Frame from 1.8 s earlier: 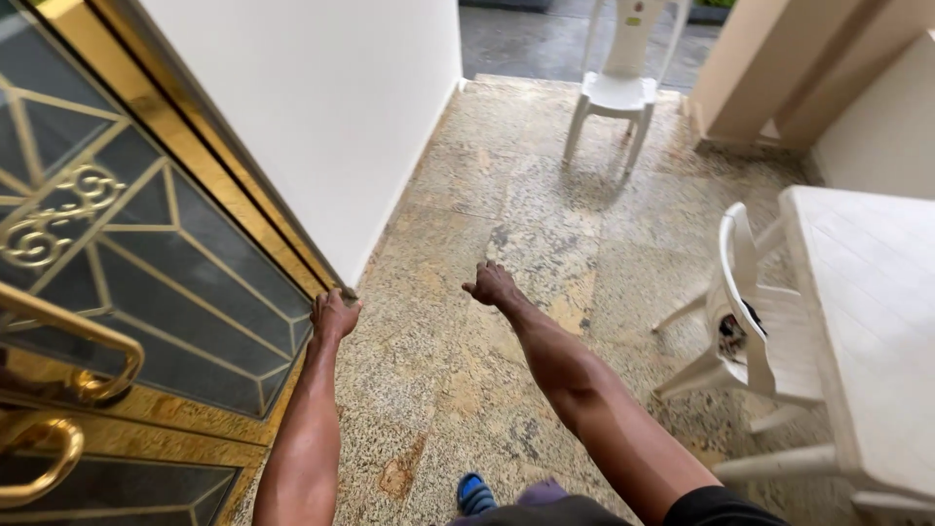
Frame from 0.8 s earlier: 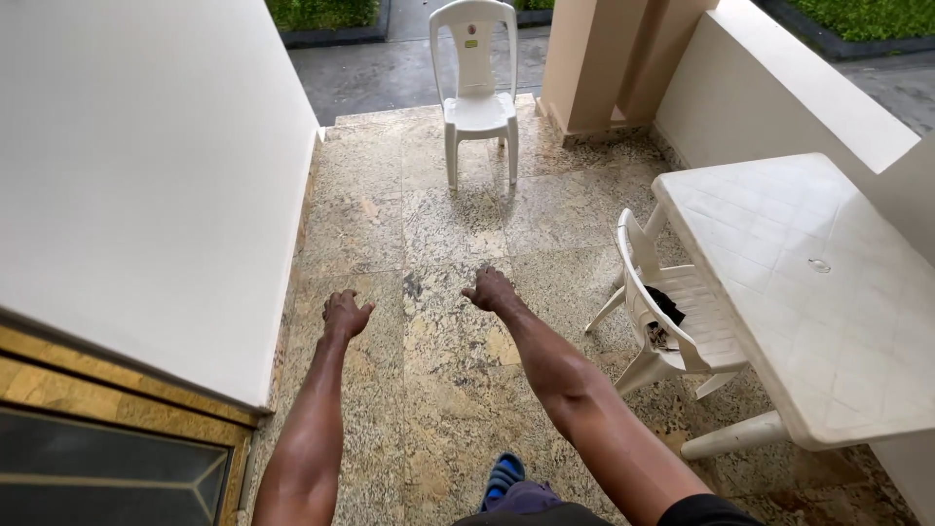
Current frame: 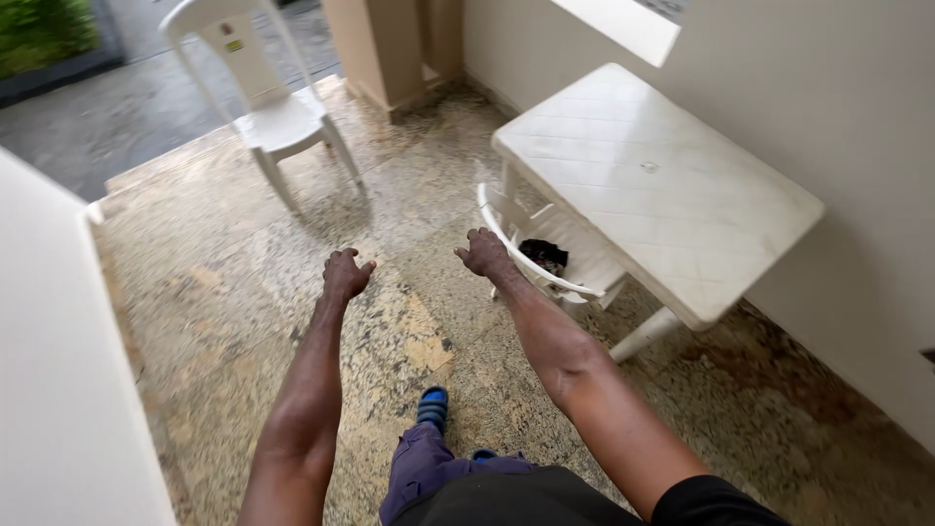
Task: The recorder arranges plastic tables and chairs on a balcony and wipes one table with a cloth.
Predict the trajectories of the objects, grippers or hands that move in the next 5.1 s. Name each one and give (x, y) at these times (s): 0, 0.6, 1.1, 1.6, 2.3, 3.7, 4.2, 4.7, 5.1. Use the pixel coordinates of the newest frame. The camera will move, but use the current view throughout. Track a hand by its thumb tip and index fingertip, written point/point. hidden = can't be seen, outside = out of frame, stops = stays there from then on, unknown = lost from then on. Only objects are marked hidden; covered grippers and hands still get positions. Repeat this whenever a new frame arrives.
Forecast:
white plastic armchair: (544, 263) (544, 263) (544, 263) (538, 284) (534, 297) (558, 436) outside outside outside
left hand: (375, 264)/(354, 252) (468, 186)/(458, 173) (493, 197)/(478, 183) (490, 200)/(477, 196) (491, 216)/(488, 220) (509, 334)/(519, 329) (657, 409)/(647, 420) (753, 478)/(745, 484) (800, 519)/(792, 522)
right hand: (454, 252)/(470, 236) (538, 213)/(555, 215) (578, 262)/(608, 269) (585, 300)/(595, 311) (584, 314)/(588, 322) outside outside outside outside

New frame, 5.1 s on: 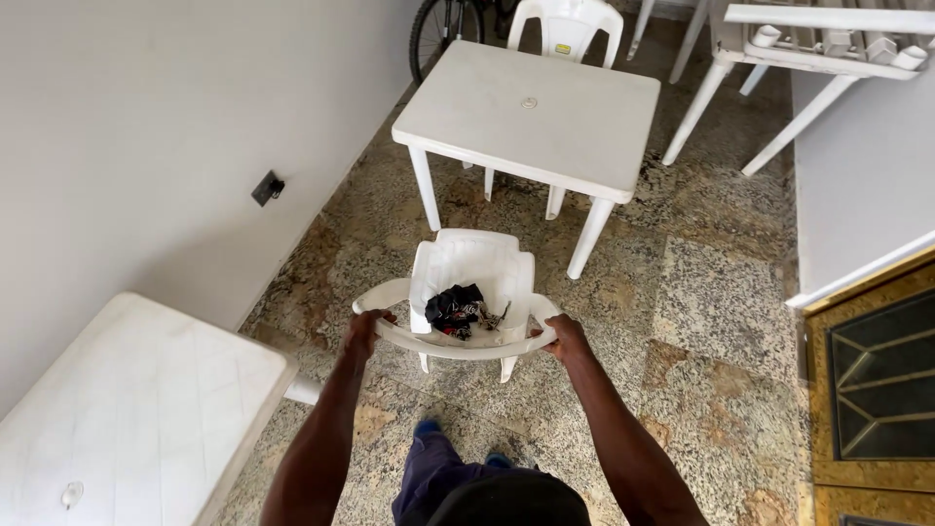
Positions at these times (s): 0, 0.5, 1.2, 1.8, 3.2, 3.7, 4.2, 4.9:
white plastic armchair: (465, 307) (451, 261) (446, 201) (472, 170) (483, 150) (483, 147) (477, 138) (442, 80)
left hand: (383, 309)/(388, 310) (390, 258)/(393, 263) (398, 201)/(402, 205) (426, 174)/(429, 178) (441, 166)/(443, 170) (444, 164)/(438, 174) (432, 149)/(428, 161) (462, 83)/(456, 82)
right hand: (547, 319)/(546, 314) (536, 290)/(540, 290) (528, 246)/(534, 252) (540, 221)/(546, 231) (547, 207)/(550, 220) (550, 208)/(552, 219) (553, 196)/(569, 208) (535, 126)/(555, 126)

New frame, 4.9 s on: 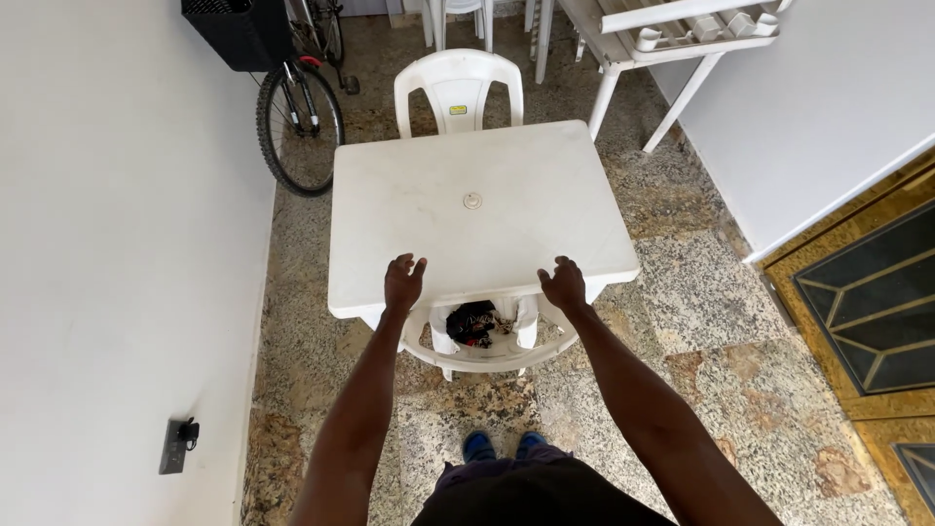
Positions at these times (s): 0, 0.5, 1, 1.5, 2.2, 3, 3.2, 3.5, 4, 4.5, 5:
left hand: (425, 259)/(411, 254) (435, 250)/(419, 238) (324, 259)/(297, 253) (261, 393)/(230, 401) outside outside outside outside outside outside outside
right hand: (539, 271)/(558, 258) (507, 260)/(528, 241) (410, 248)/(419, 220) (343, 309)/(334, 279) outside outside outside outside outside outside outside

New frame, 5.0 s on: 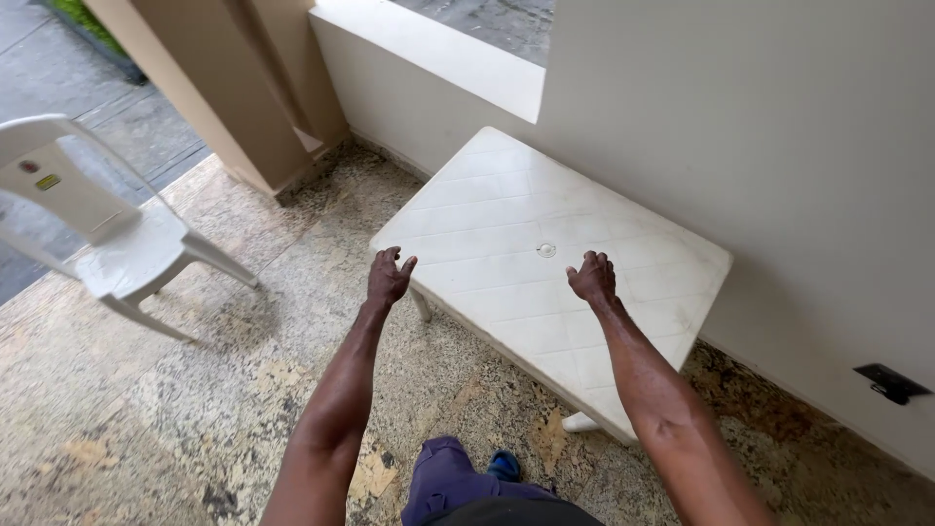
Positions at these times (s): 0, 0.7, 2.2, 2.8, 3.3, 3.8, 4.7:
white plastic table with diamond pattern: (546, 256) (546, 256) (534, 250) (514, 268) (506, 279) (446, 295) (325, 347)
left hand: (416, 258)/(398, 248) (416, 195)/(405, 187) (414, 165)/(398, 177) (374, 175)/(367, 206) (328, 232)/(324, 261) (244, 341)/(249, 369) outside
right hand: (566, 269)/(587, 256) (559, 250)/(583, 247) (686, 308)/(695, 341) (684, 327)/(678, 360) unknown

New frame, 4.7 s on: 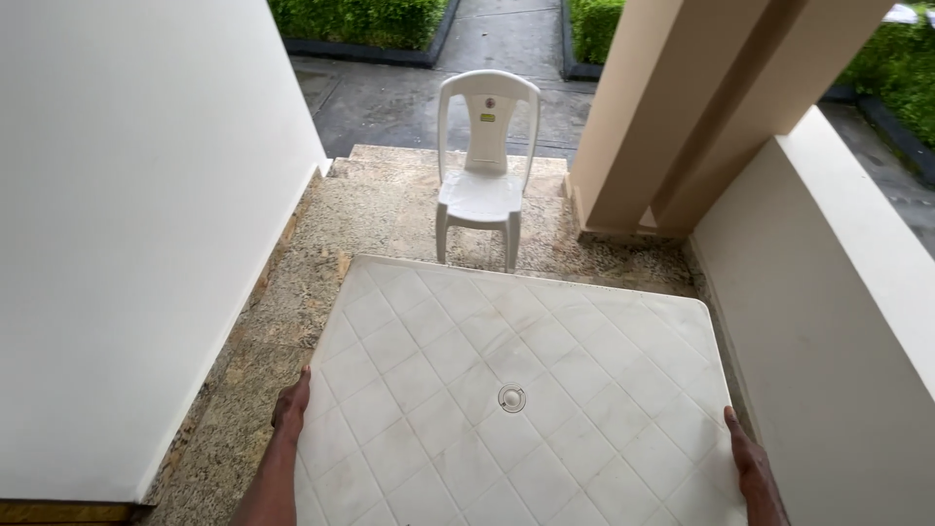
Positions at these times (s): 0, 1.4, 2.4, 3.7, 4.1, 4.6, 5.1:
white plastic table with diamond pattern: (511, 399) (456, 179) (460, 112) (464, 86) stops
left hand: (308, 364)/(303, 390) (304, 237)/(297, 267) (328, 179)/(329, 204) (356, 158)/(359, 178) (356, 152)/(356, 171) stops
right hand: (730, 411)/(744, 438) (642, 260)/(655, 289) (606, 208)/(622, 236) (587, 171)/(601, 198) (586, 162)/(598, 188) stops

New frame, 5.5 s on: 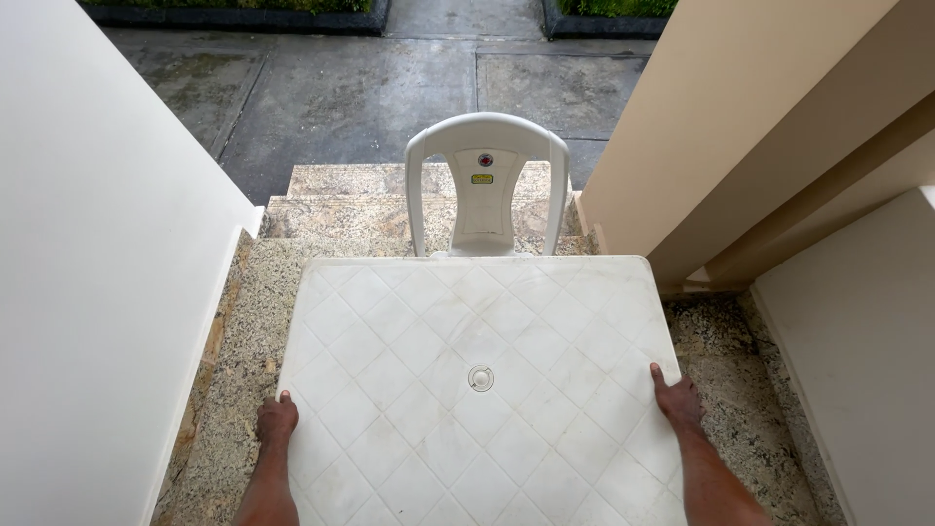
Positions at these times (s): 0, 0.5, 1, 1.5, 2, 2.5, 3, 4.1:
white plastic table with diamond pattern: (481, 378) (468, 460) (468, 460) (468, 460) (468, 460) hidden hidden hidden
left hand: (288, 385)/(273, 397) (396, 370)/(368, 357) (569, 393)/(552, 362) (715, 515)/(706, 466) outside outside outside unknown
right hand: (650, 364)/(683, 379) (654, 412)/(695, 419) outside outside outside outside unknown

